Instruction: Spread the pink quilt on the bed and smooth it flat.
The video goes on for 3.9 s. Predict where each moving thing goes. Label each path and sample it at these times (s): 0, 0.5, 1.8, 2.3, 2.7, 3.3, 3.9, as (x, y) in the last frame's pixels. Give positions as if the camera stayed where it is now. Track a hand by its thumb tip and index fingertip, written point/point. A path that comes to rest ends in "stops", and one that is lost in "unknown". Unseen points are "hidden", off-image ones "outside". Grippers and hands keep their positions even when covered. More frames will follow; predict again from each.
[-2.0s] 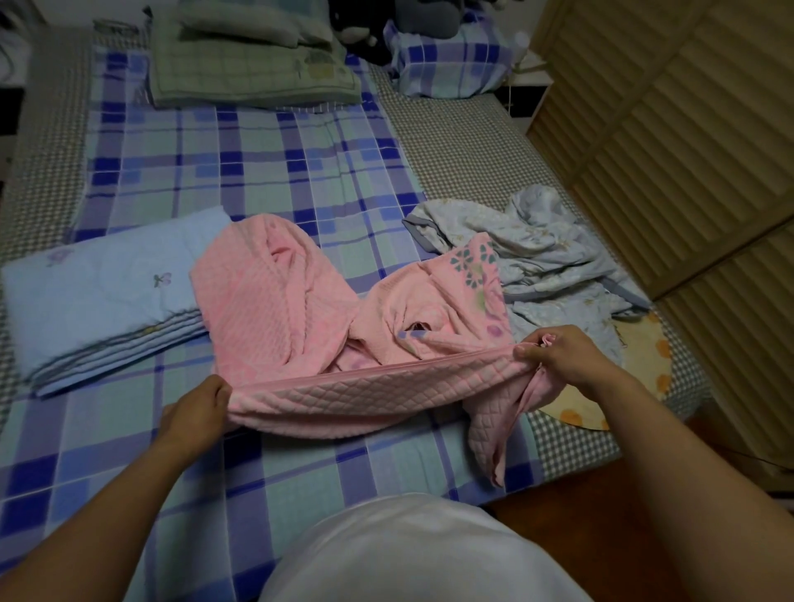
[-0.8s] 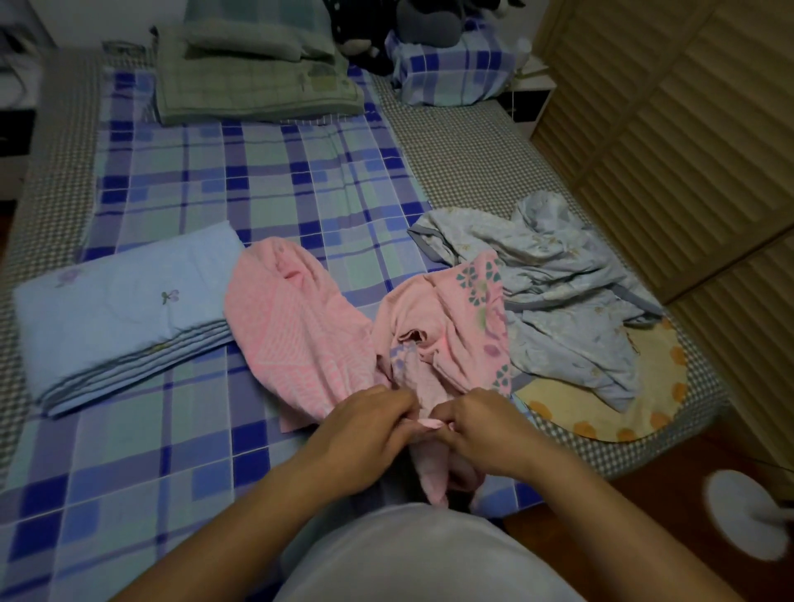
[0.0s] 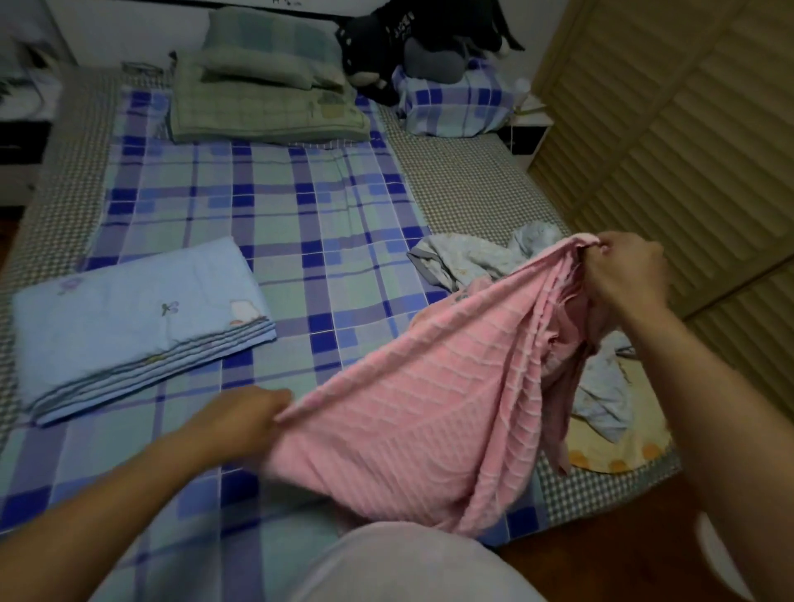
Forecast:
pink floral quilt: (453, 391) (386, 383) (410, 376) (398, 403) (394, 398) (392, 400) (373, 409)
left hand: (283, 422)/(283, 422) (283, 491)/(274, 467) (272, 375)/(287, 353) (293, 501)/(318, 461) (320, 485)/(319, 479) (333, 502)/(322, 508) (439, 403)/(421, 390)
right hand: (596, 245)/(590, 250) (488, 273)/(508, 285) (567, 273)/(574, 283) (510, 345)/(529, 364) (496, 323)/(519, 346) (502, 289)/(517, 307) (434, 357)/(462, 371)

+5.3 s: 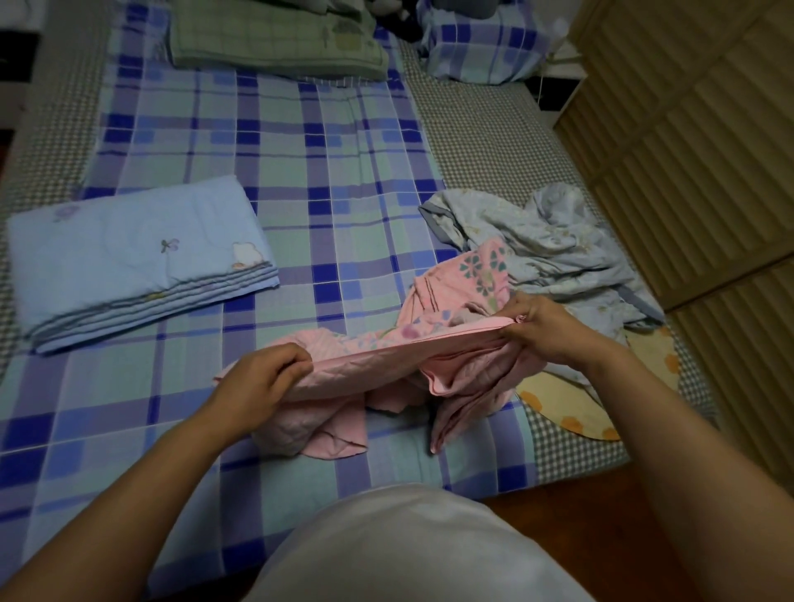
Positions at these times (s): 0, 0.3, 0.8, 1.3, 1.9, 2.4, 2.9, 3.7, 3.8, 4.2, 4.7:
pink floral quilt: (403, 360) (402, 356) (399, 365) (420, 394) (401, 351) (396, 350) (396, 349) (396, 353) (398, 353) (404, 367) (413, 354)
left hand: (309, 364)/(308, 374) (316, 364)/(314, 370) (308, 350)/(308, 355) (417, 355)/(418, 361) (364, 404)/(364, 394) (364, 408)/(375, 384) (337, 402)/(332, 402) (348, 389)/(354, 365) (353, 392)/(363, 363) (330, 352)/(330, 342) (406, 403)/(398, 382)
right hand: (501, 329)/(484, 324) (507, 330)/(483, 307) (478, 331)/(478, 339) (403, 377)/(387, 333) (498, 279)/(502, 290) (488, 281)/(493, 294) (493, 277)/(495, 294) (483, 281)/(486, 297) (486, 282)/(490, 299) (452, 334)/(450, 341) (471, 298)/(470, 311)

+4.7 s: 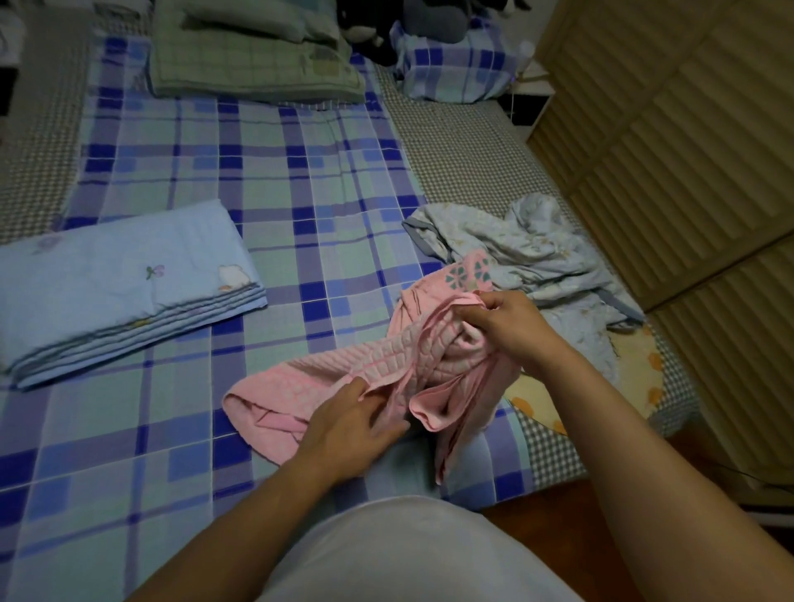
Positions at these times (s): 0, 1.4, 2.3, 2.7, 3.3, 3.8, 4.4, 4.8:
pink floral quilt: (403, 366) (383, 363) (425, 458) outside (196, 232) (296, 345) (323, 393) (345, 385)
left hand: (398, 415)/(390, 395) (250, 348)/(241, 313) (292, 540)/(278, 531) unknown
right hand: (456, 308)/(456, 321) (466, 303)/(479, 319) (478, 484)/(485, 469) unknown

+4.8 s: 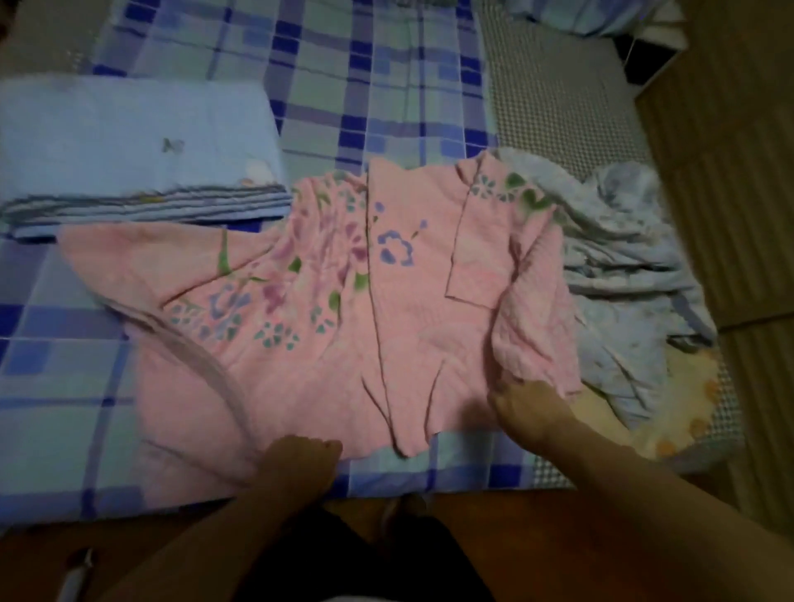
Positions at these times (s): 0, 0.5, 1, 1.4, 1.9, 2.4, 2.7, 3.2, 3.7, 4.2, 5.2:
pink floral quilt: (354, 323) (393, 316) (512, 318) hidden (508, 277) (496, 344) (443, 351) (294, 339) (289, 343) (262, 306) (224, 348)
left hand: (332, 454)/(326, 452) (282, 455)/(290, 436) (265, 241)/(249, 212) unknown
right hand: (521, 436)/(515, 423) (563, 381)/(554, 370) (687, 234)/(683, 228) outside (686, 385)/(684, 371) (726, 378)/(748, 349) (660, 270)/(663, 282) (313, 396)/(308, 375) (407, 382)/(421, 399) (210, 326)/(222, 286) (95, 451)/(85, 439)

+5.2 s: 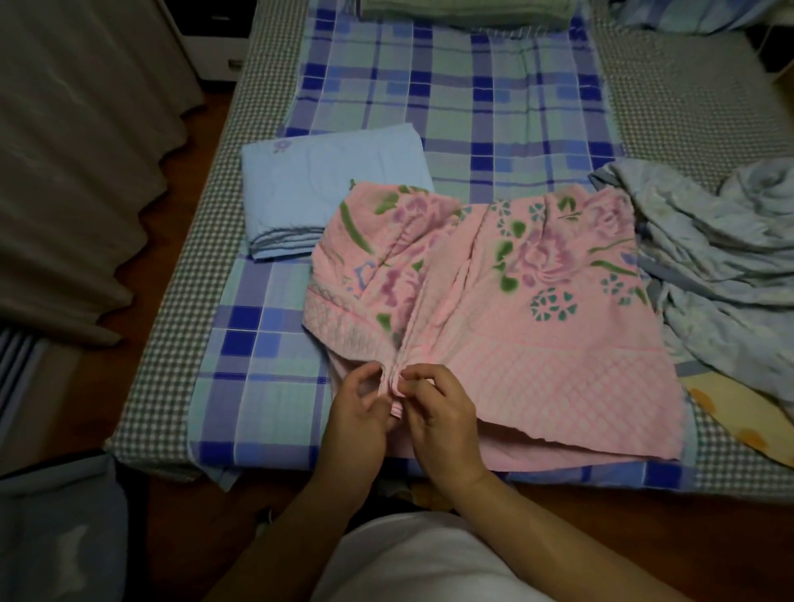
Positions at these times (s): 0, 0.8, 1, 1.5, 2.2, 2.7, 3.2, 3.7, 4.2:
left hand: (390, 394)/(387, 361) (389, 375)/(393, 352) (390, 389)/(398, 348) (389, 386)/(396, 339) (406, 387)/(400, 366) (397, 365)/(403, 367) (392, 374)/(407, 375) (410, 388)/(428, 395) (409, 383)/(421, 389)
right hand: (412, 390)/(400, 382) (409, 391)/(403, 387) (416, 381)/(412, 382) (407, 389)/(405, 376) (414, 375)/(410, 365) (413, 355)/(413, 361) (408, 372)/(405, 376) (426, 387)/(421, 381) (425, 389)/(418, 389)

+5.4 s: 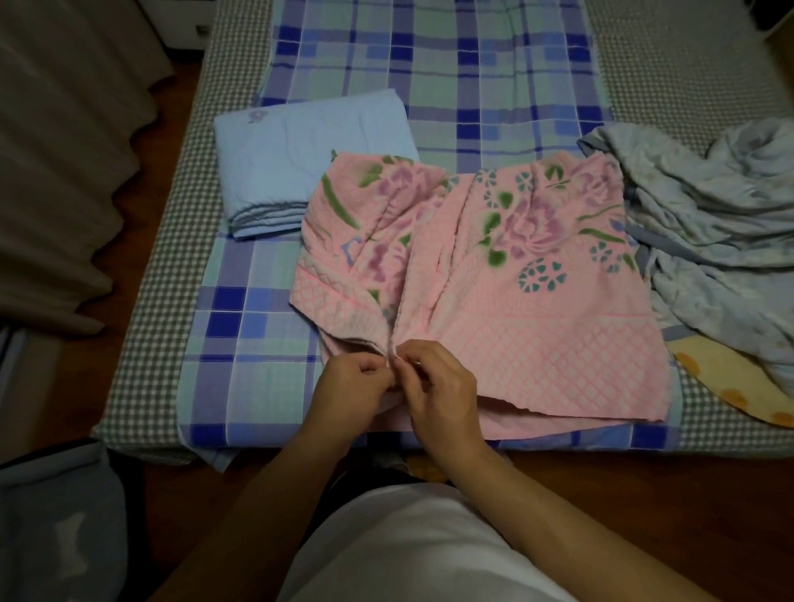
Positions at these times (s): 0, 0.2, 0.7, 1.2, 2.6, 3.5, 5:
pink floral quilt: (481, 294) (482, 294) (480, 295) (478, 295) (555, 283) outside outside
left hand: (390, 372)/(402, 378) (387, 373)/(406, 377) (393, 374)/(411, 380) (390, 370)/(401, 373) (566, 205)/(611, 126) outside outside
right hand: (405, 358)/(401, 355) (405, 368)/(399, 361) (413, 371)/(407, 367) (408, 361)/(403, 363) (719, 144)/outside unknown

